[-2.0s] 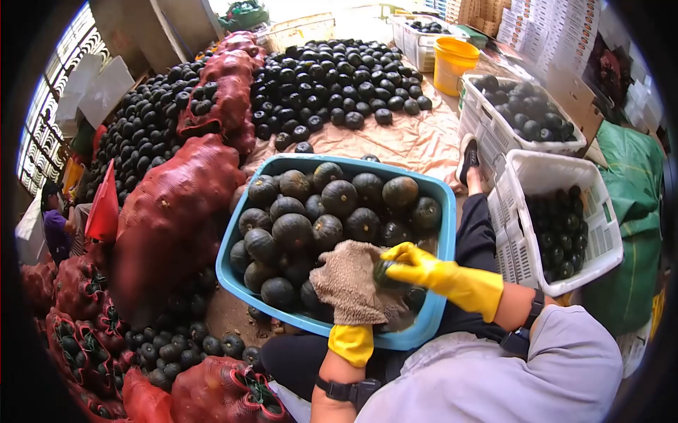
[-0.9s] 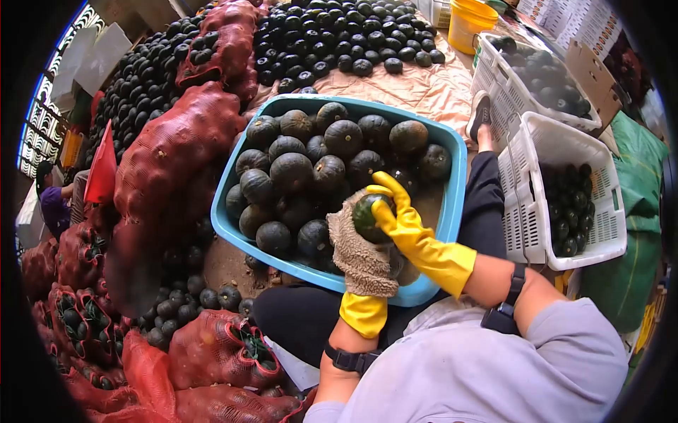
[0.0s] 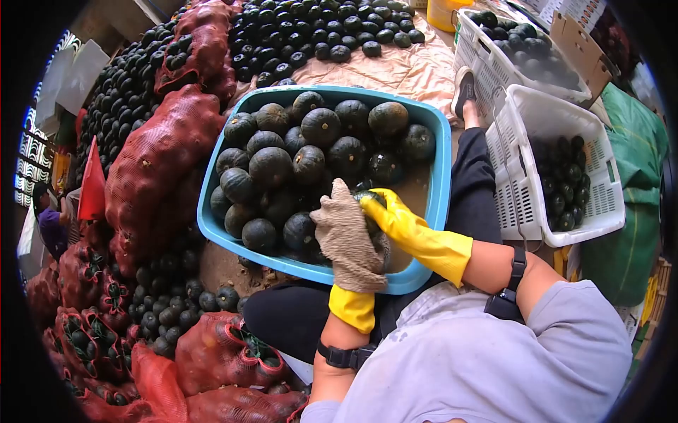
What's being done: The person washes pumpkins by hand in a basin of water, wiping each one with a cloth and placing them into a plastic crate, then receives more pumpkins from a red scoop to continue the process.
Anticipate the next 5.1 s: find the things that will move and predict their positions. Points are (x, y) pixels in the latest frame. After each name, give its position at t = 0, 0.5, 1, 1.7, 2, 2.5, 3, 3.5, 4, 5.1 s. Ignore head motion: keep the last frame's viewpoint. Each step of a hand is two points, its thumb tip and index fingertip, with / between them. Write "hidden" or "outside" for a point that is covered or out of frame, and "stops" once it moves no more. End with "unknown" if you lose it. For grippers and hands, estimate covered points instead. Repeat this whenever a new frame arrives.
beige terry cloth: (347, 239) (344, 239) (346, 231) (359, 232) (355, 229) (350, 243) (330, 245) (341, 243) (344, 241) (318, 247)
small dark green pumpkin: hidden hidden hidden (369, 210) (358, 229) (358, 220) (354, 224) (352, 212) (352, 209) hidden
left hand: (373, 219)/(345, 183) (367, 215)/(350, 199) (336, 188)/(347, 185) (385, 203)/(364, 182) (380, 212)/(362, 191) (385, 213)/(377, 189) (375, 232)/(346, 201) (387, 220)/(347, 190) (377, 211)/(331, 186) (309, 204)/(315, 208)
right hand: (362, 201)/(368, 191) (385, 188)/(375, 190) (407, 245)/(391, 222) (355, 219)/(355, 194) (342, 243)/(342, 211) (336, 217)/(332, 199) (351, 220)/(342, 198) (344, 210)/(350, 183) (343, 220)/(339, 181) (344, 232)/(325, 213)

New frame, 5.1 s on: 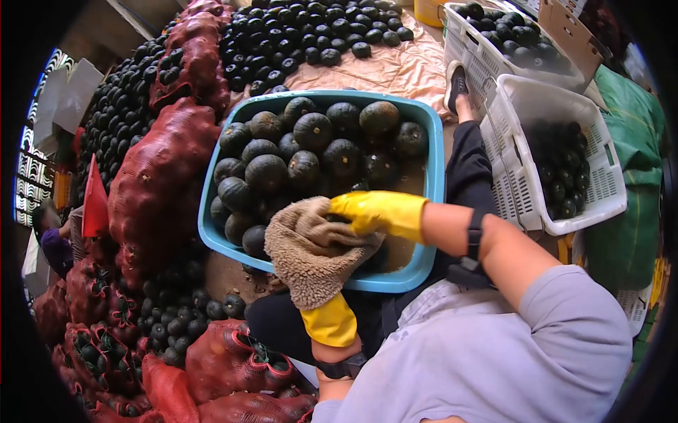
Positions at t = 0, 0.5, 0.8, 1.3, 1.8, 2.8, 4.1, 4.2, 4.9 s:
beige terry cloth: (315, 250) (316, 248) (315, 235) (328, 236) (328, 243) (330, 245) (336, 227) (336, 227) (338, 235)
small dark green pumpkin: hidden (385, 203) (374, 199) (352, 190) (352, 223) (356, 227) hidden hidden hidden
small dark green pumpkin: (378, 167) (378, 167) (378, 167) (378, 167) (378, 167) (378, 167) (369, 172) (361, 195) (352, 208)
left hand: (303, 208)/(310, 211) (325, 226)/(312, 222) (352, 227)/(320, 209) (365, 209)/(341, 186) (361, 222)/(320, 194) (383, 233)/(340, 198) (324, 196)/(325, 187) (334, 194)/(333, 186) (371, 209)/(335, 179)
right hand: (342, 233)/(322, 215) (382, 211)/(378, 192) (387, 234)/(380, 218) (341, 196)/(346, 164) (353, 231)/(337, 202) (361, 243)/(343, 202) (356, 184)/(362, 161) (352, 214)/(346, 181) (344, 210)/(331, 192)

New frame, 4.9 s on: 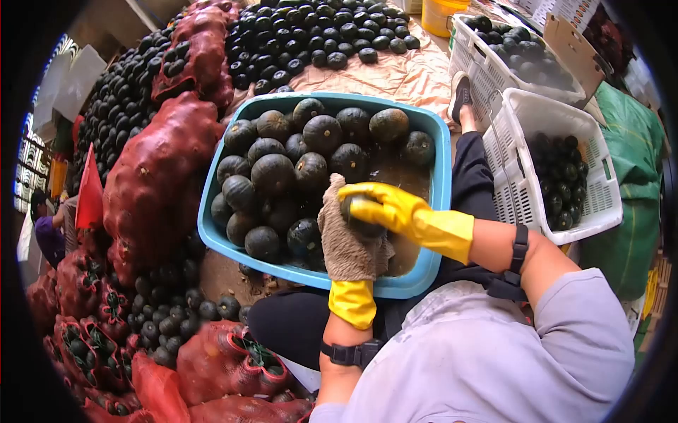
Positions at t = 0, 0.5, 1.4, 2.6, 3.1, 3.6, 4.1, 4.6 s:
beige terry cloth: (347, 239) (342, 240) (333, 240) (345, 242) (347, 237) (352, 236) (376, 239) (358, 239)
small dark green pumpkin: (363, 213) (362, 217) (364, 241) (530, 124) hidden hidden hidden hidden
dark green pumpkin: (418, 147) (418, 147) (418, 147) (418, 147) (416, 150) (397, 165) (368, 187) (366, 210)
left hand: (381, 214)/(347, 182) (383, 223)/(352, 190) (387, 236)/(365, 195) (381, 233)/(362, 217) (383, 229)/(366, 212) (382, 232)/(382, 223) (416, 205)/(380, 174) (393, 201)/(366, 175)
right hand: (356, 214)/(341, 195) (364, 239)/(350, 193) (371, 256)/(347, 221) (548, 129)/(515, 103) (401, 170)/(406, 140) (401, 218)/(391, 206) (352, 184)/(356, 170) (339, 211)/(334, 200)

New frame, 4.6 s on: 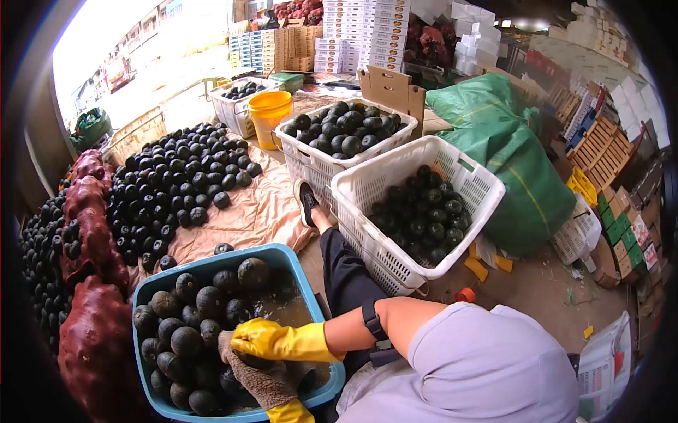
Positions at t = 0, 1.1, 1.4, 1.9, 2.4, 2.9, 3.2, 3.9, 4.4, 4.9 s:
beige terry cloth: (257, 375) (260, 387) (255, 390) (263, 384) (253, 383) (256, 379) (265, 374) (266, 375) (250, 379) (251, 383)
dark green pumpkin: (255, 351) (247, 364) (251, 369) (253, 357) (263, 347) hidden hidden hidden hidden hidden
brown-tinged green pumpkin: (253, 273) (253, 273) (253, 273) (253, 273) (253, 273) (253, 273) (253, 273) (247, 332) (250, 358) (254, 358)
left hand: (265, 339)/(238, 327) (272, 357)/(233, 355) (278, 363)/(236, 357) (279, 353)/(241, 349) (226, 358)/(241, 353) (216, 365)/(228, 355) (238, 352)/(251, 352) (280, 351)/(261, 344) (258, 348)/(227, 338) (274, 358)/(233, 350)
right hand: (238, 360)/(231, 352) (244, 359)/(243, 342) (251, 369)/(243, 355) (252, 361)/(246, 337) (261, 342)/(259, 333) (290, 251)/(285, 243) (319, 345)/(298, 337) (237, 340)/(235, 319) (245, 366)/(227, 353) (258, 368)/(229, 340)

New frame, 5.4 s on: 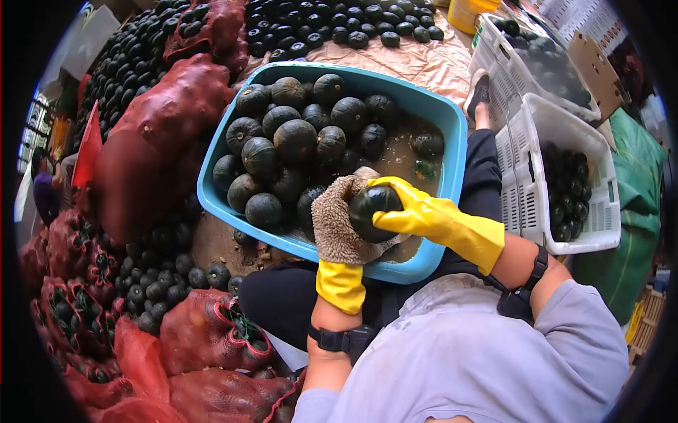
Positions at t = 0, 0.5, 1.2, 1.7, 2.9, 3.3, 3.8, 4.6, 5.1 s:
dark green pumpkin: hidden hidden (390, 198) (377, 186) (371, 181) (364, 203) (373, 210) (367, 205) (381, 204)
left hand: (408, 233)/(374, 189) (408, 228)/(363, 187) (315, 183)/(334, 176) (320, 179)/(334, 175) (362, 188)/(343, 162) (369, 202)/(354, 168) (385, 213)/(361, 181) (388, 215)/(365, 178) (377, 199)/(356, 179)
right hand: (376, 221)/(367, 187) (377, 207)/(367, 180) (409, 165)/(402, 145) (396, 189)/(401, 170) (368, 195)/(371, 155) (363, 206)/(351, 178) (370, 218)/(362, 185) (363, 214)/(359, 171) (390, 185)/(369, 182)

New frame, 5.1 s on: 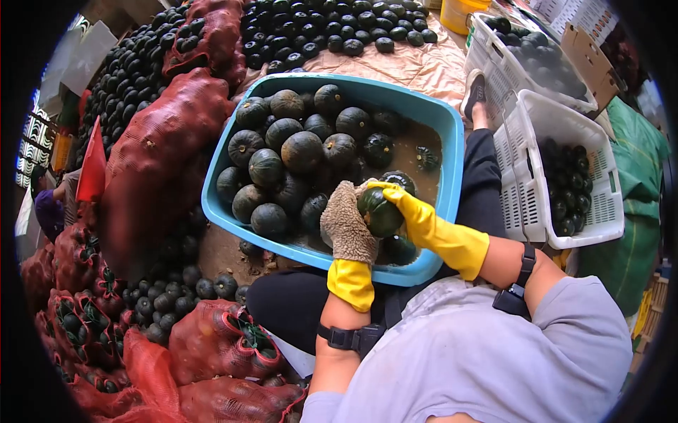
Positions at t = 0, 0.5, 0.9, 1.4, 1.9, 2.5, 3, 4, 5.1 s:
beige terry cloth: (347, 222) (333, 232) (340, 223) (364, 227) (359, 224) (354, 233) (350, 231) (340, 226) (365, 223)
dark green pumpkin: (381, 209) (601, 120) hidden hidden hidden hidden hidden hidden hidden
dark green pumpkin: (397, 184) (397, 184) (387, 196) (373, 208) (374, 200) (369, 202) (365, 201) outside hidden
left hand: (377, 204)/(356, 185) (331, 200)/(335, 191) (349, 195)/(350, 189) (410, 201)/(381, 168) (387, 190)/(380, 167) (393, 210)/(373, 181) (386, 206)/(348, 184) (315, 198)/(328, 187) (406, 189)/(380, 168)
right hand: (389, 190)/(368, 188) (510, 115)/(490, 108) (377, 217)/(374, 178) (347, 224)/(352, 186) (359, 204)/(359, 177) (371, 180)/(363, 168) (363, 213)/(372, 175) (344, 158)/(335, 153) (357, 171)/(367, 143)

